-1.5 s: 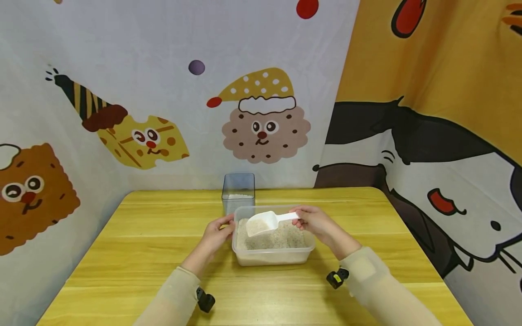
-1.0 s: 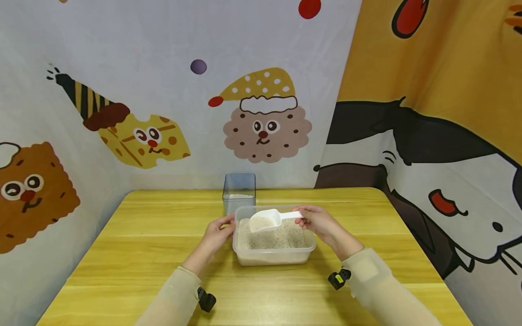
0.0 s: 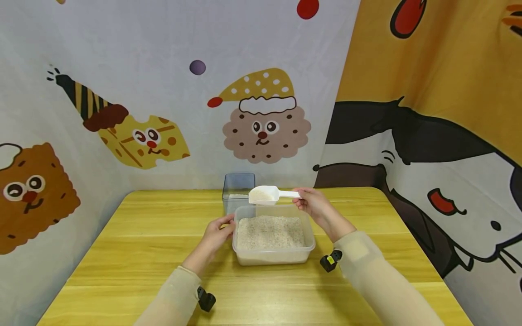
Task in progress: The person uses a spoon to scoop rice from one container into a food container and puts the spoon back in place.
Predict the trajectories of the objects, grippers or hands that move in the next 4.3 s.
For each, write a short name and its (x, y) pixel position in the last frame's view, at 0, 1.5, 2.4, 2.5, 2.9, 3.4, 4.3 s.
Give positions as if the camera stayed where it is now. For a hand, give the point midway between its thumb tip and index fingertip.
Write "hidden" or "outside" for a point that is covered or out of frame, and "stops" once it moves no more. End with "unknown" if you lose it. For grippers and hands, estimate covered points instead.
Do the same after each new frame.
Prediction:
white plastic scoop: (270, 195) (263, 183) (257, 182) (256, 183) (256, 183) (256, 183) (267, 187)
right hand: (296, 191) (287, 176) (271, 174) (268, 176) (268, 177) (275, 175) (293, 184)

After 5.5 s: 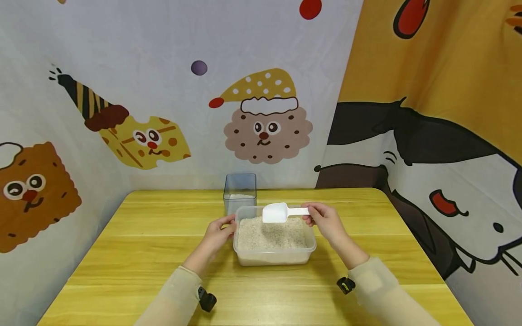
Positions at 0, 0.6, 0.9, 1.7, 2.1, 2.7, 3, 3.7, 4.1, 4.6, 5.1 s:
white plastic scoop: (281, 213) (277, 221) (273, 220) (275, 235) (273, 237) (268, 238) (267, 238) (271, 224) (274, 219) (277, 210) (272, 194)
right hand: (307, 208) (295, 216) (291, 218) (291, 224) (290, 225) (286, 226) (286, 226) (296, 214) (300, 211) (303, 204) (299, 191)

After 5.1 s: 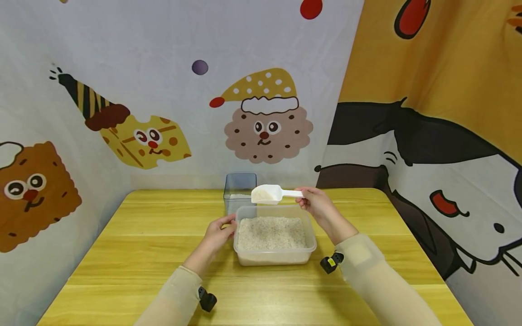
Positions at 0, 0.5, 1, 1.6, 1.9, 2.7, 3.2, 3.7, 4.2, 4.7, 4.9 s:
white plastic scoop: (272, 194) (269, 184) (263, 178) (262, 177) (260, 176) (255, 177) (257, 180) (262, 184) (267, 187) (273, 198) (275, 203)
right hand: (300, 191) (295, 181) (287, 175) (283, 172) (275, 170) (270, 171) (280, 177) (287, 181) (294, 185) (301, 195) (303, 199)

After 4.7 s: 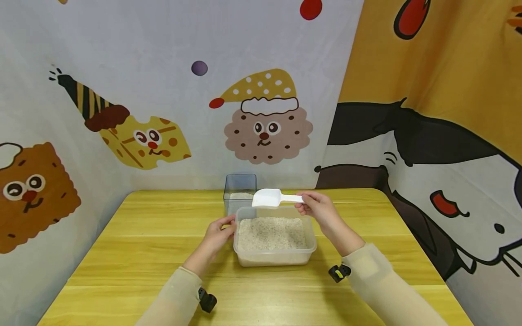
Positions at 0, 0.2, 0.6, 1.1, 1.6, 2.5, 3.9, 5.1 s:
white plastic scoop: (273, 198) (275, 204) (274, 214) (264, 226) (260, 232) (258, 240) (270, 219) (264, 186)
right hand: (301, 195) (303, 200) (298, 208) (282, 225) (276, 229) (279, 229) (295, 210) (289, 183)

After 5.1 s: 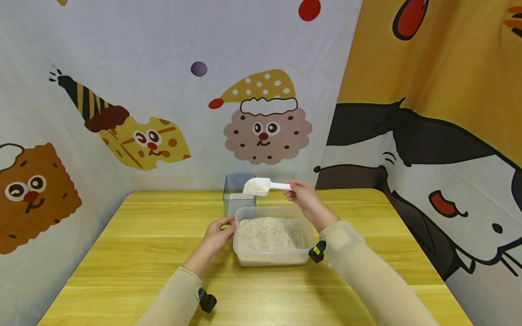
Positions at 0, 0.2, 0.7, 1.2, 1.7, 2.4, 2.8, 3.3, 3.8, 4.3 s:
white plastic scoop: (263, 187) (264, 185) (260, 183) (256, 188) (259, 186) (284, 206) (287, 219) (293, 223) (296, 226) (295, 233)
right hand: (289, 183) (288, 180) (282, 175) (267, 182) (279, 178) (310, 199) (311, 210) (307, 219) (306, 222) (312, 222)

